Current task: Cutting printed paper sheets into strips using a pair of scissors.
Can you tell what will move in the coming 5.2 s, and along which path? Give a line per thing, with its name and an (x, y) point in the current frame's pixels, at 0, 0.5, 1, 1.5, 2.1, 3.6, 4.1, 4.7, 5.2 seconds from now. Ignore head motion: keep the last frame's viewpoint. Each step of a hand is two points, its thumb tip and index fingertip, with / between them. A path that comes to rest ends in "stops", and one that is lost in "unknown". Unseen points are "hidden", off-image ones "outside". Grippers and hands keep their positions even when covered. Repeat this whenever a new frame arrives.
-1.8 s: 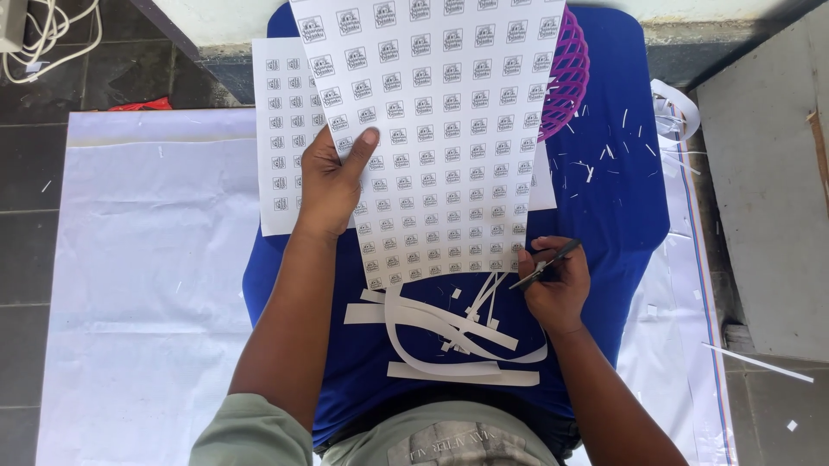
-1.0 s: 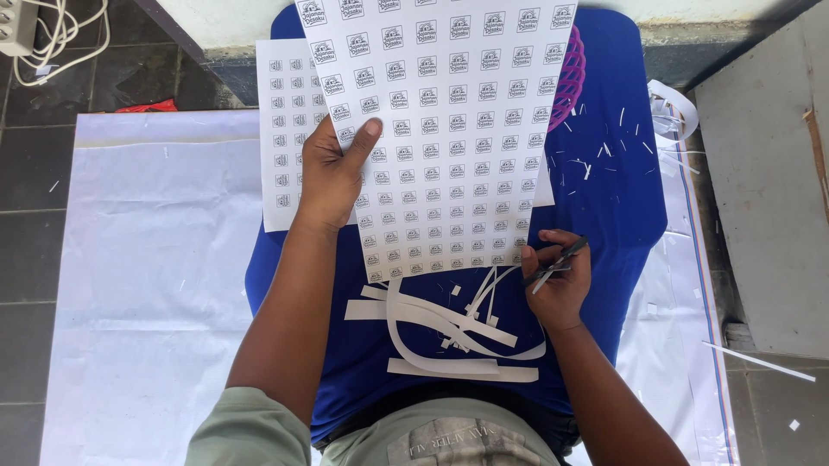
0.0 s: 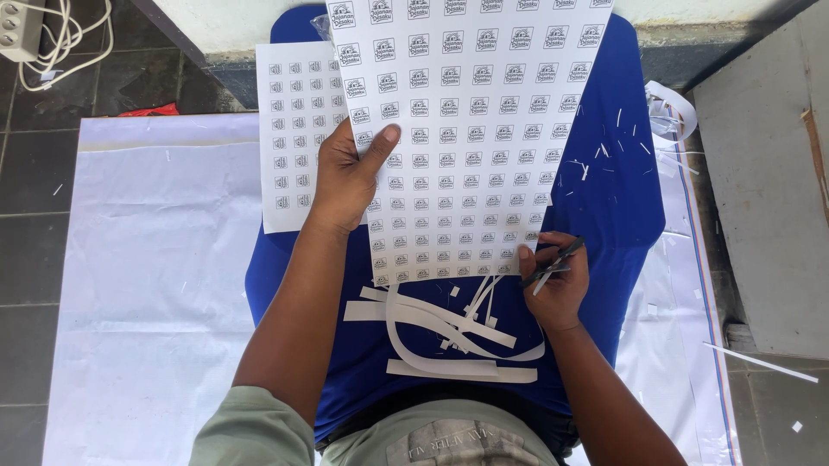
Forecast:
printed label sheet: (464, 136) (464, 134) (460, 133) (462, 134) (462, 134) (414, 123) (418, 121) (428, 119) (428, 119)
black-handled scissors: (554, 264) (555, 264) (552, 264) (552, 265) (552, 265) (571, 229) (553, 293) (512, 342) (572, 314)
left hand: (393, 128)/(395, 129) (395, 125)/(398, 128) (393, 124)/(395, 124) (395, 121)/(397, 122) (395, 123)/(397, 124) (357, 177)/(358, 164) (389, 195)/(396, 184) (434, 224)/(454, 206) (498, 370)/(499, 346)
right hand: (526, 247)/(545, 239) (523, 246)/(544, 239) (523, 247)/(541, 242) (524, 247)/(541, 243) (523, 248)/(540, 244) (538, 255)/(561, 237) (502, 325)/(510, 285) (477, 361)/(482, 360) (527, 327)/(518, 333)

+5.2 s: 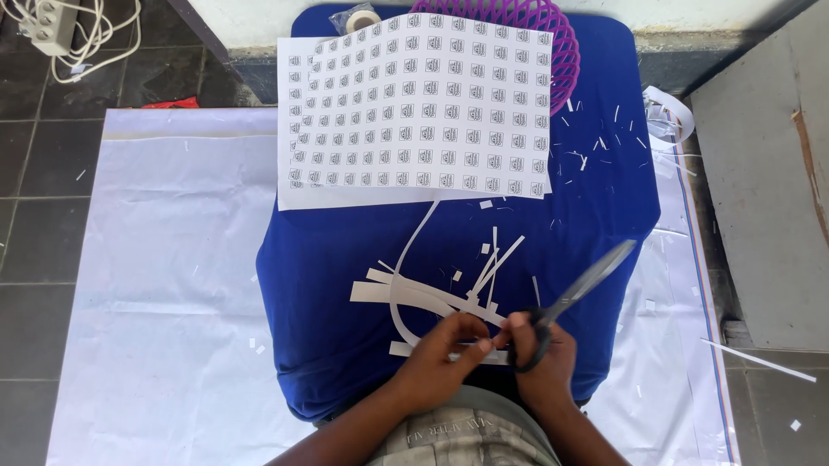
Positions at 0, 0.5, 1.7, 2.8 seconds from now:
black-handled scissors: (560, 306) (635, 319) (569, 307) (535, 297)
left hand: (487, 357)/(488, 335) outside (432, 439)/(427, 414) (514, 198)/(511, 204)
right hand: (516, 318)/(508, 324) (584, 301)/(578, 307) (541, 329)/(552, 325) (521, 345)/(517, 318)

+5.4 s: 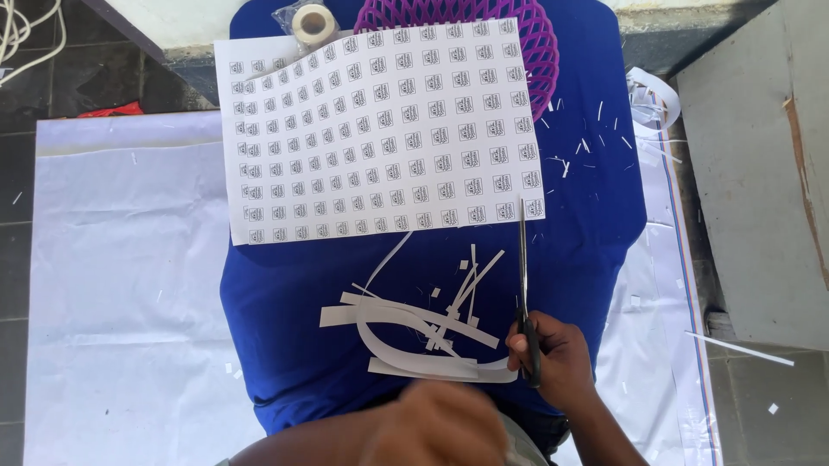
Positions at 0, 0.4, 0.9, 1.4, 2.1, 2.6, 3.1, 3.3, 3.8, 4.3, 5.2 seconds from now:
printed label sheet: (386, 140) (378, 139) (376, 144) (378, 154) (379, 154) (380, 158) (378, 162) (380, 160) (377, 173) (388, 182) (407, 198)
black-handled scissors: (525, 300) (517, 302) (514, 305) (516, 306) (520, 310) (523, 304) (521, 306) (522, 309) (522, 310) (530, 306) (544, 288)
left hand: outside (488, 238)/(493, 231) (490, 228)/(494, 232) (494, 231)/(499, 232) (496, 235)/(501, 235) (496, 242)/(503, 243) (493, 241)/(485, 266) (494, 243)/(497, 263) (501, 251)/(505, 245) (510, 266)/(515, 259) (526, 295)/(531, 289)
right hand: (510, 336)/(510, 346) (504, 342)/(505, 350) (499, 352)/(503, 355) (502, 352)/(506, 357) (506, 353)/(514, 362) (509, 345)/(516, 357) (510, 348)/(516, 359) (509, 353)/(516, 361) (509, 353)/(517, 362) (516, 344)/(524, 358) (529, 327)/(530, 337)

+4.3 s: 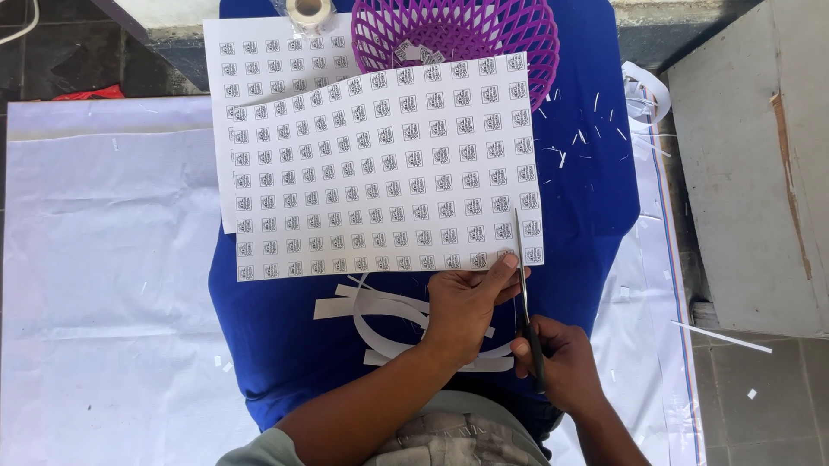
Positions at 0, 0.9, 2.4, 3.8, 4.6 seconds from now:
printed label sheet: (389, 176) (408, 193) (409, 220) (396, 214) (424, 220)
black-handled scissors: (526, 304) (540, 286) (555, 223) (556, 175) (526, 298)
printed paper strip: hidden hidden (566, 165) hidden (533, 177)
left hand: (510, 264)/(514, 257) (525, 293)/(529, 288) (532, 321)/(534, 324) (465, 286)/(472, 277) (440, 268)/(422, 240)
right hand: (512, 342)/(519, 356) (525, 325)/(525, 335) (538, 256)/(539, 275) (524, 222)/(523, 226) (547, 346)/(496, 339)

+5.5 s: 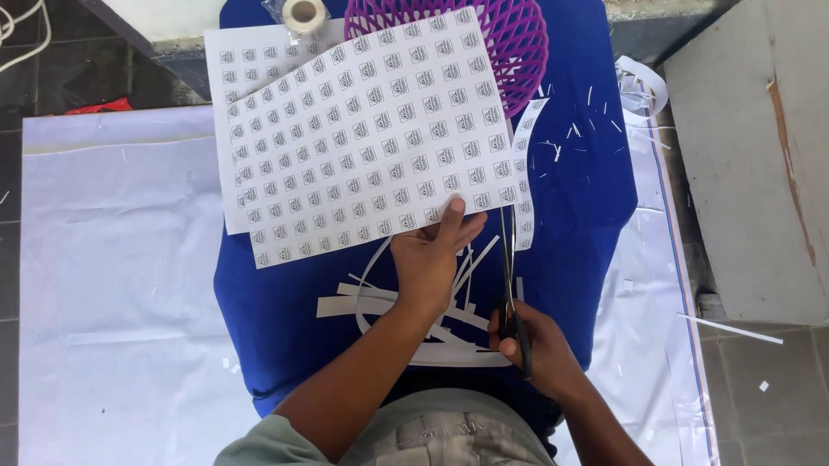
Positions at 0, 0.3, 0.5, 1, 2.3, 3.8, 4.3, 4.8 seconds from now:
printed label sheet: (373, 145) (377, 148) (374, 154) (374, 156) (383, 166) (396, 205) (396, 212) (398, 216)
black-handled scissors: (510, 293) (510, 287) (506, 285) (505, 288) (512, 289) (523, 266) (521, 253) (522, 234)
left hand: (459, 210)/(444, 185) (469, 226)/(454, 204) (466, 230)/(456, 209) (474, 234)/(462, 212) (484, 246)/(485, 235) (502, 288)/(504, 281) (502, 300)/(505, 294) (503, 303)/(502, 290)
right hand: (501, 345)/(493, 336) (501, 329)/(498, 329) (498, 330)/(497, 332) (496, 334)/(496, 333) (498, 330)/(505, 335) (504, 299)/(512, 320) (507, 293)/(507, 304) (508, 272)/(505, 283)

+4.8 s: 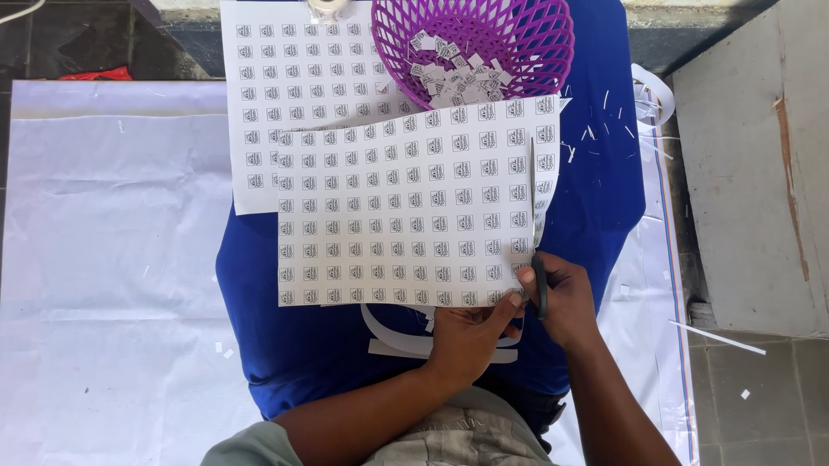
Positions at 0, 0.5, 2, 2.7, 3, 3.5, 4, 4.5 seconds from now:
printed label sheet: (414, 207) (412, 219) (401, 212) (375, 197) (354, 194) (342, 167) (312, 118) (398, 131)
black-handled scissors: (536, 233) (543, 207) (545, 198) (525, 288) (499, 304) (454, 311) (491, 309) (504, 301)
printed paper strip: (545, 188) (543, 167) (539, 196) stops
left hand: (516, 300)/(515, 288) (519, 310)/(521, 301) (457, 276)/(451, 258) (421, 258)/(417, 242) (404, 244)/(399, 227) (359, 201)/(355, 189) (423, 197)/(437, 193) (450, 194)/(448, 179)
right hand: (520, 270)/(515, 281) (529, 243)/(524, 250) (522, 232)/(529, 249) (548, 319)/(495, 332) (521, 342)/(476, 356) (463, 364)/(451, 362) (485, 358)/(473, 347) (498, 353)/(487, 341)

